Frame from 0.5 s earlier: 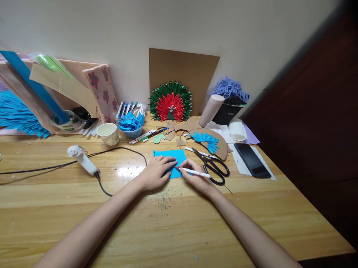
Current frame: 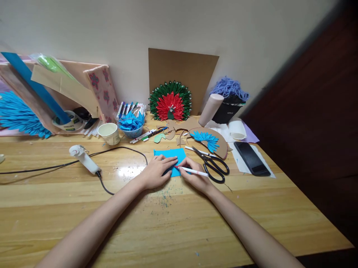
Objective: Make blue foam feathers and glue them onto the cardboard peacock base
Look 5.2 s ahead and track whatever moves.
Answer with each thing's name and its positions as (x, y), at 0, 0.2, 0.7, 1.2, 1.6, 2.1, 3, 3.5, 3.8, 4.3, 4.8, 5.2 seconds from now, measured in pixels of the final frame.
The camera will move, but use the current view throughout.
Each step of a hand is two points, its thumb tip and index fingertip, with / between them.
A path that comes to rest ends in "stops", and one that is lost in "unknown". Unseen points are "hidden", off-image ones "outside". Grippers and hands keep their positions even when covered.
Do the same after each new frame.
white marker with red tip: (192, 171) (193, 170) (193, 172) (192, 173) (192, 176) (194, 169) (199, 167) (195, 171) (194, 175) (195, 174) (194, 175) (195, 171)
right hand: (180, 168)/(182, 170) (181, 167)/(181, 169) (180, 169)/(181, 171) (180, 170)/(179, 172) (178, 176)/(180, 178) (181, 167)/(181, 169) (185, 165)/(185, 167) (183, 168)/(181, 168) (182, 174)/(180, 174) (183, 171)/(181, 172) (181, 174)/(180, 175) (183, 167)/(182, 168)

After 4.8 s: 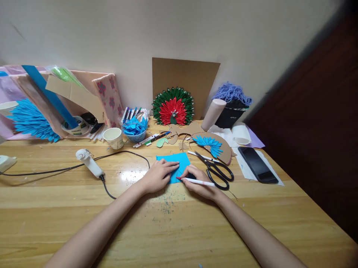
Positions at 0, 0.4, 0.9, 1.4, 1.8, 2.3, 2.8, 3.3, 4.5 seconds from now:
white marker with red tip: (197, 181) (198, 176) (202, 177) (209, 173) (198, 182) (198, 184) (200, 181) (202, 172) (196, 180)
right hand: (184, 179)/(183, 180) (186, 172)/(184, 173) (188, 174)/(191, 176) (192, 169)/(192, 171) (184, 180)/(184, 181) (184, 184)/(187, 185) (185, 179)/(186, 180) (191, 166)/(196, 167) (184, 177)/(184, 176)

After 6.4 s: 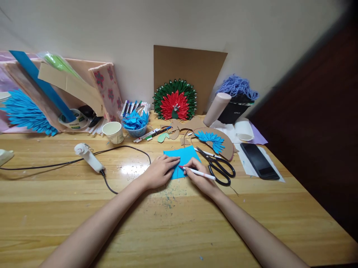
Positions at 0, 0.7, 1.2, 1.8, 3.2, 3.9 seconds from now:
right hand: (186, 168)/(186, 170) (191, 169)/(196, 174) (186, 168)/(186, 168) (186, 170)/(186, 171) (185, 174)/(187, 178) (184, 175)/(187, 178)

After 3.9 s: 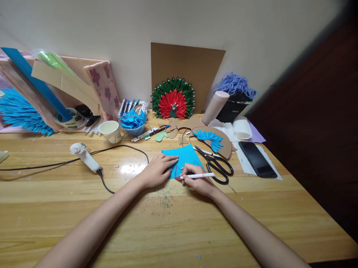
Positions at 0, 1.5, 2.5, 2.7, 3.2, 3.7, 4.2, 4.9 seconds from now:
white marker with red tip: (196, 176) (208, 165) (212, 160) (206, 172) (193, 175) (192, 176) (195, 177) (193, 173)
right hand: (182, 174)/(185, 178) (198, 155)/(193, 155) (202, 152)/(204, 152) (194, 160)/(185, 162) (181, 170)/(182, 172) (182, 171)/(182, 172) (181, 174)/(183, 177) (182, 168)/(182, 171)

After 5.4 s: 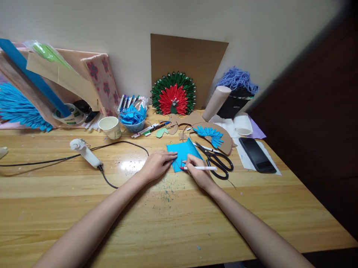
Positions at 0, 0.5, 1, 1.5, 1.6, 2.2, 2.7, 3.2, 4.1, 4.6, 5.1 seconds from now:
white marker with red tip: (200, 168) (206, 157) (198, 165) (208, 159) (208, 161) (208, 159) (208, 157) (207, 158) (219, 154) (207, 158) (209, 155)
white marker cap: (135, 136) (135, 136) hidden hidden hidden (164, 142) (179, 151) (185, 156) (202, 149) (185, 156) (202, 138)
left hand: (173, 161)/(180, 156) (172, 160)/(179, 156) (150, 136)/(149, 132) (151, 134)/(151, 136) (154, 136)/(152, 137) (167, 141)/(166, 142) (181, 152)/(180, 151) (185, 157)/(186, 158) (189, 159)/(201, 146) unknown
right hand: (186, 164)/(189, 169) (196, 150)/(192, 148) (188, 161)/(181, 158) (198, 152)/(190, 147) (198, 153)/(190, 149) (197, 154)/(193, 148) (199, 154)/(191, 153) (199, 155)/(194, 157) (209, 147)/(205, 153) (200, 153)/(197, 158) (198, 153)/(193, 148)

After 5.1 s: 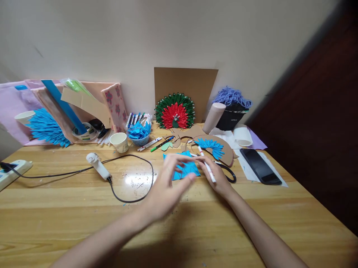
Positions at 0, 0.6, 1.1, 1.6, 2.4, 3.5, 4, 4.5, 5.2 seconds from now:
blue foam sheet: (183, 167) (176, 165) (172, 163) (190, 158) (191, 156) (163, 138) (170, 142) stops
white marker with red tip: (208, 167) (200, 157) (158, 140) (155, 144) stops
white marker cap: (201, 151) (192, 146) hidden hidden hidden hidden hidden hidden hidden
large black scissors: (222, 169) (222, 169) (222, 169) (222, 169) (222, 169) (195, 177) (191, 182) stops
left hand: (175, 179)/(177, 172) (168, 164)/(168, 166) (166, 159)/(168, 161) (180, 151)/(181, 156) (198, 170)/(192, 180) (173, 145)/(171, 154) (183, 150)/(175, 163) stops
right hand: (199, 165)/(195, 160) (193, 152)/(188, 148) (176, 132)/(171, 136) (194, 163)/(192, 159) (201, 159)/(199, 162) (197, 167)/(184, 180) (191, 172)/(181, 186) stops

